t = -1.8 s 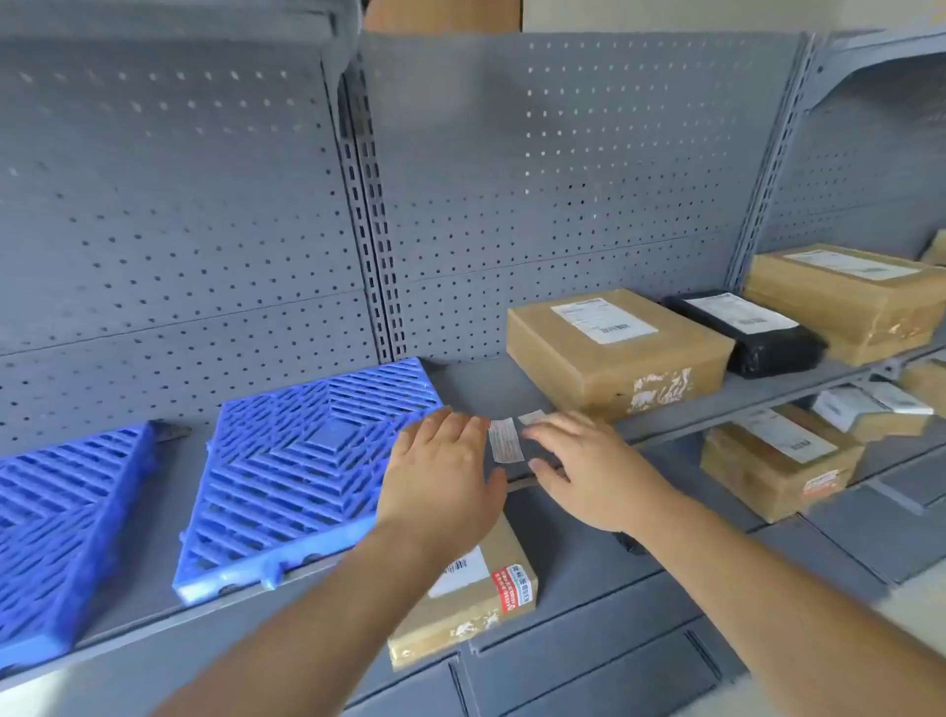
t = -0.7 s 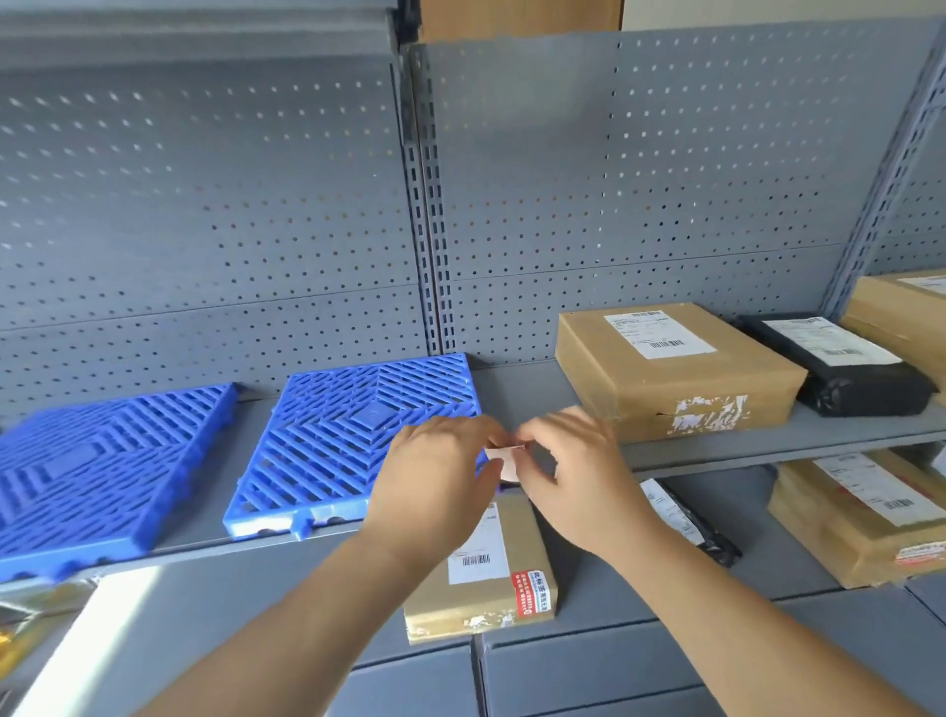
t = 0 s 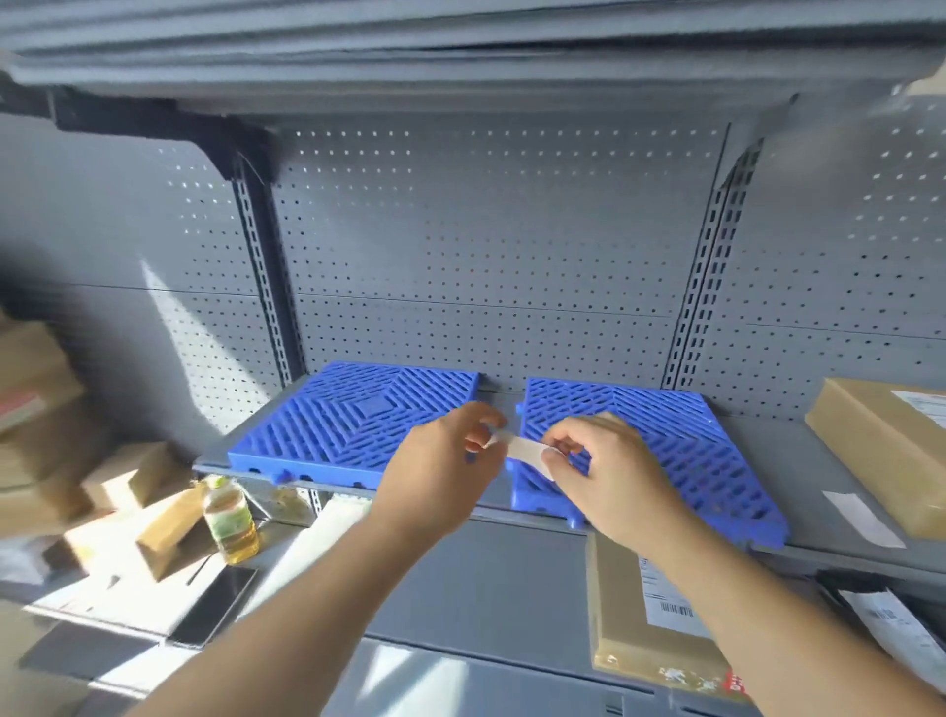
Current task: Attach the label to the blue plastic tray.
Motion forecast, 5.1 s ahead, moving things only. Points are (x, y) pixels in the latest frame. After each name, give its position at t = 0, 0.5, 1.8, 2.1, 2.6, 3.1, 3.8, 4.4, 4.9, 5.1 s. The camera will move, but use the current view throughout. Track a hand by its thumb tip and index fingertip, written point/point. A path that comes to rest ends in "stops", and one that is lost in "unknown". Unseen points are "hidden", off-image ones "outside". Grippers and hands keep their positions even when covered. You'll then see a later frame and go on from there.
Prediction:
small white paper label: (528, 452) (337, 432) (334, 458) stops
small white paper label: (863, 519) (863, 519) (863, 519) (863, 519) (863, 519) (863, 519) (863, 519) (866, 525) (918, 552) (887, 522)
left hand: (500, 438)/(503, 428) (295, 424)/(310, 418) (289, 457)/(294, 456) (290, 449)/(300, 442) (447, 443)/(449, 422) (820, 563)/(803, 522) (884, 551)/(878, 529) (878, 578)/(863, 571) (906, 555)/(902, 558) (878, 508)/(873, 504)
right hand: (546, 454)/(547, 459) (360, 440)/(354, 442) (342, 471)/(351, 458) (354, 468)/(376, 438) (511, 468)/(530, 439) (945, 610)/outside (925, 591)/(907, 545) (928, 579)/(912, 572) (924, 569)/(922, 550) (874, 538)/(874, 534)

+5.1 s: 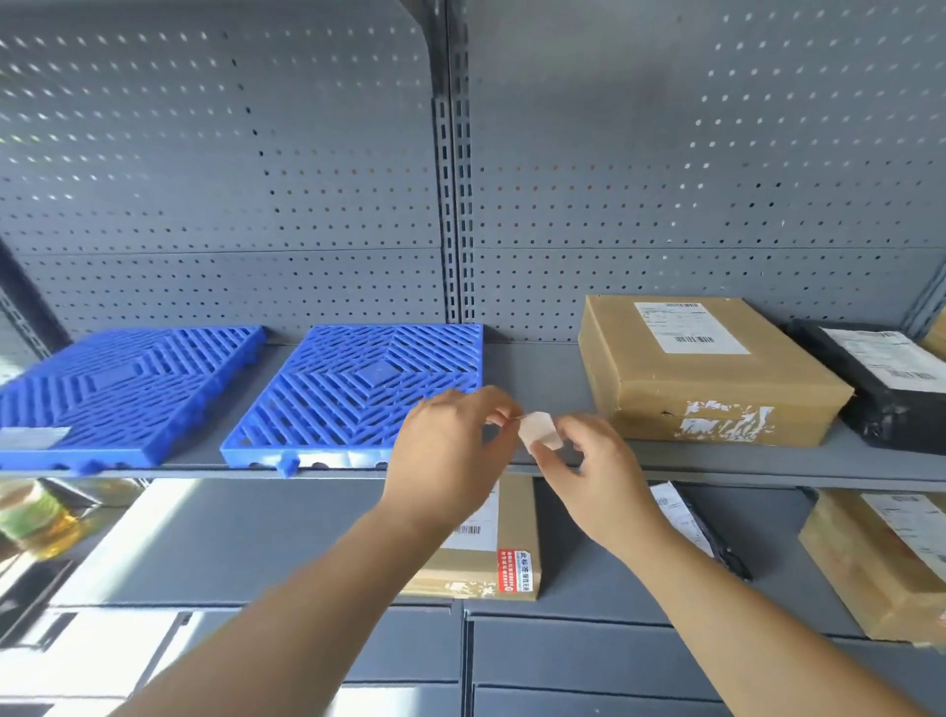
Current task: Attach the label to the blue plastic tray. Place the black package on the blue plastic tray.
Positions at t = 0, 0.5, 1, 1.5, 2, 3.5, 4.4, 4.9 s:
small white paper label: (540, 430) (404, 395) (366, 428) (364, 435) (363, 435) (355, 436) stops
left hand: (512, 420)/(513, 417) (358, 387)/(365, 386) (309, 430)/(317, 433) (311, 441)/(317, 446) (311, 443)/(317, 449) (935, 572)/outside outside/(902, 351) (937, 395)/(857, 373)
right hand: (537, 447)/(539, 443) (425, 397)/(418, 398) (384, 429)/(377, 432) (380, 445)/(375, 446) (384, 448)/(377, 450) outside outside outside

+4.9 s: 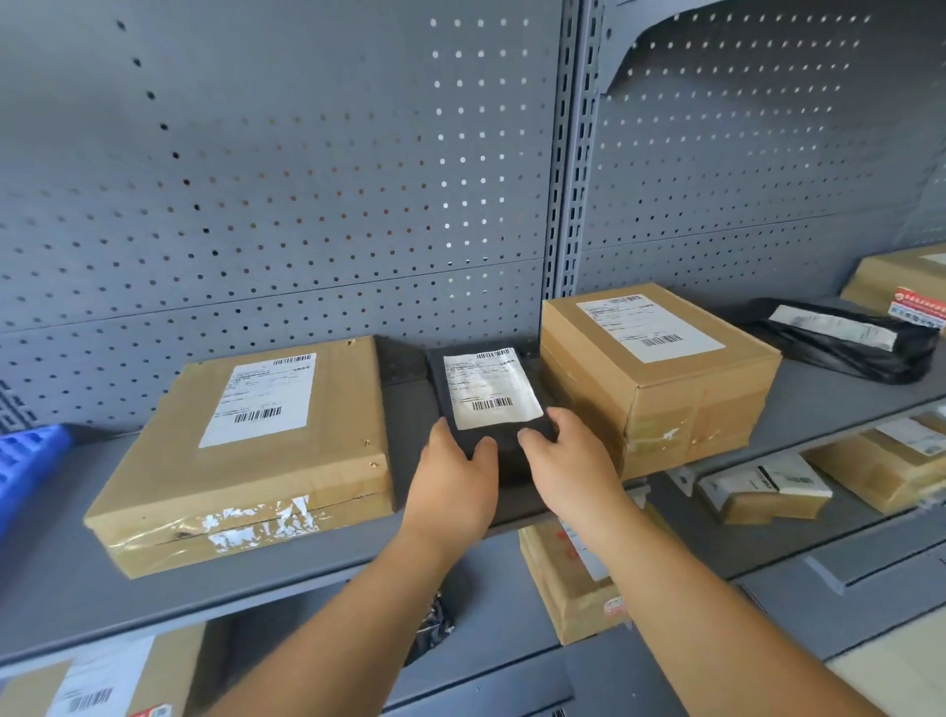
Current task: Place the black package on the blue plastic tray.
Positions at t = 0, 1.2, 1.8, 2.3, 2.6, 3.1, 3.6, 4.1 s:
boxy black package: (491, 407) (132, 387) outside outside outside outside outside outside
left hand: (481, 437)/(439, 416) outside outside outside outside outside outside outside
right hand: (529, 427)/(547, 401) outside/(5, 486) outside outside outside outside outside outside

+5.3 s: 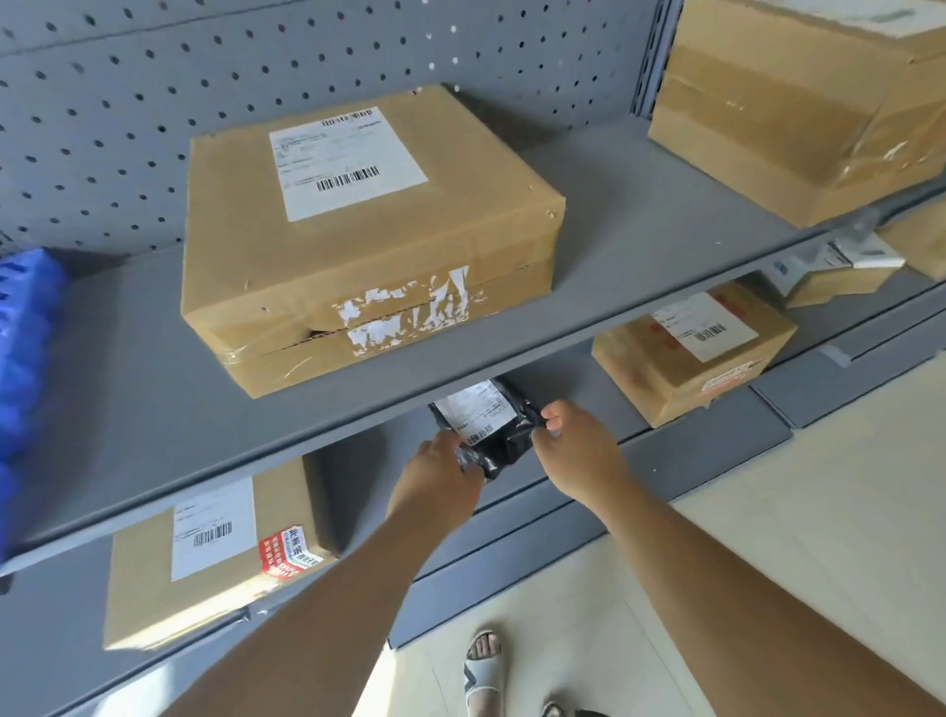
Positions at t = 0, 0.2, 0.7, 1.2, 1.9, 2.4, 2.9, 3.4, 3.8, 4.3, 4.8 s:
crinkled black package: (486, 421) (490, 422) (479, 419) (490, 477) outside outside outside outside outside outside outside
left hand: (469, 463)/(461, 440) (468, 455)/(455, 436) (474, 451)/(475, 437) (458, 492)/(458, 489) outside outside outside outside outside outside (23, 316)/outside
right hand: (540, 429)/(544, 415) (537, 424)/(537, 411) (515, 425)/(517, 412) (523, 466)/(525, 472) outside outside outside outside outside outside (140, 325)/(165, 175)

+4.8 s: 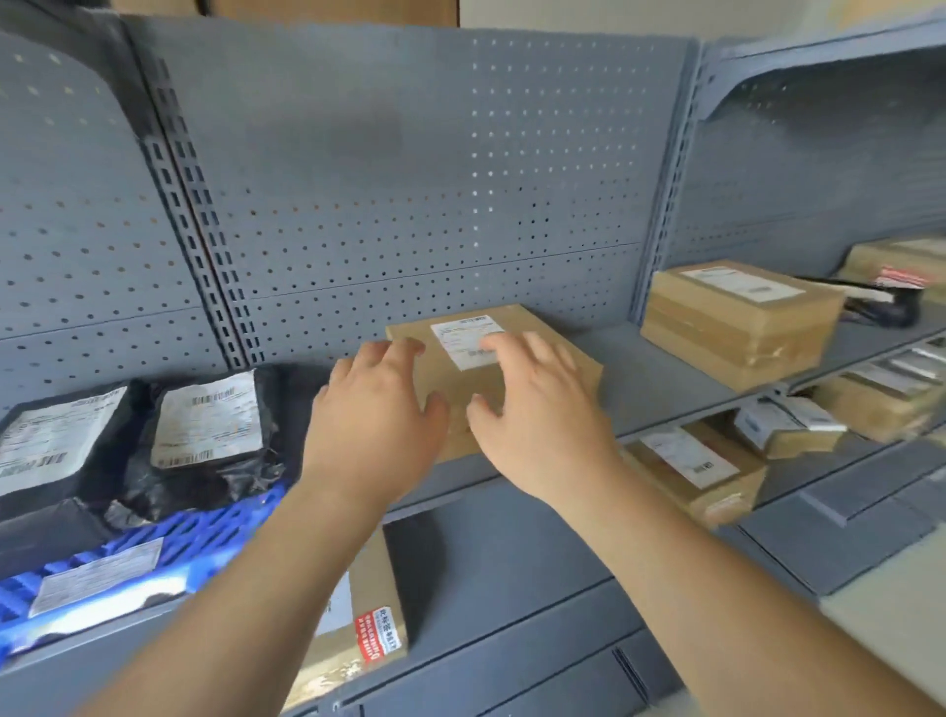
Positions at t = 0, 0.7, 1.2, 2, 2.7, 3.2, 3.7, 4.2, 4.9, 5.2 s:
soft black package: (865, 300) (865, 300) (865, 300) (865, 300) (865, 300) (864, 300) (868, 301) (895, 275) outside outside
left hand: (435, 391)/(416, 343) outside outside outside (926, 283)/(896, 268) (869, 298)/(840, 295) (871, 301)/(862, 308) (903, 273)/(873, 270) outside outside
right hand: (480, 396)/(486, 349) outside outside outside outside (888, 282)/(866, 272) (891, 290)/(863, 282) (911, 272)/(889, 256) outside outside

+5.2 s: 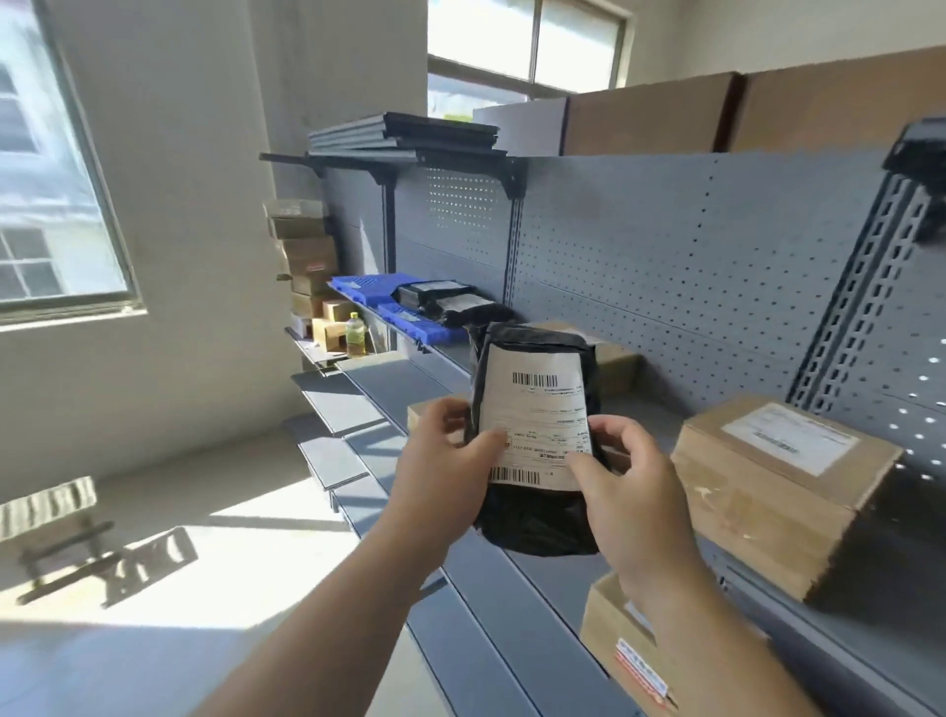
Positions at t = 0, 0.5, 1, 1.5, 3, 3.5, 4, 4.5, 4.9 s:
soft black package: (534, 436) (388, 385) (340, 338) (345, 298) (461, 311) (461, 311) (461, 311) (461, 311) hidden
left hand: (495, 422)/(484, 406) (352, 375)/(345, 366) (314, 327)/(308, 323) (318, 284)/(316, 280) (438, 284)/(438, 289) (441, 271)/(450, 266) (450, 283)/(463, 275) (479, 341)/(506, 328) (515, 481)/(558, 475)
right hand: (568, 442)/(580, 423) (409, 370)/(421, 354) (361, 321)/(369, 309) (354, 286)/(360, 274) (456, 285)/(473, 281) (453, 273)/(473, 267) (459, 288)/(480, 280) (476, 354)/(510, 345) (495, 513)/(548, 524)

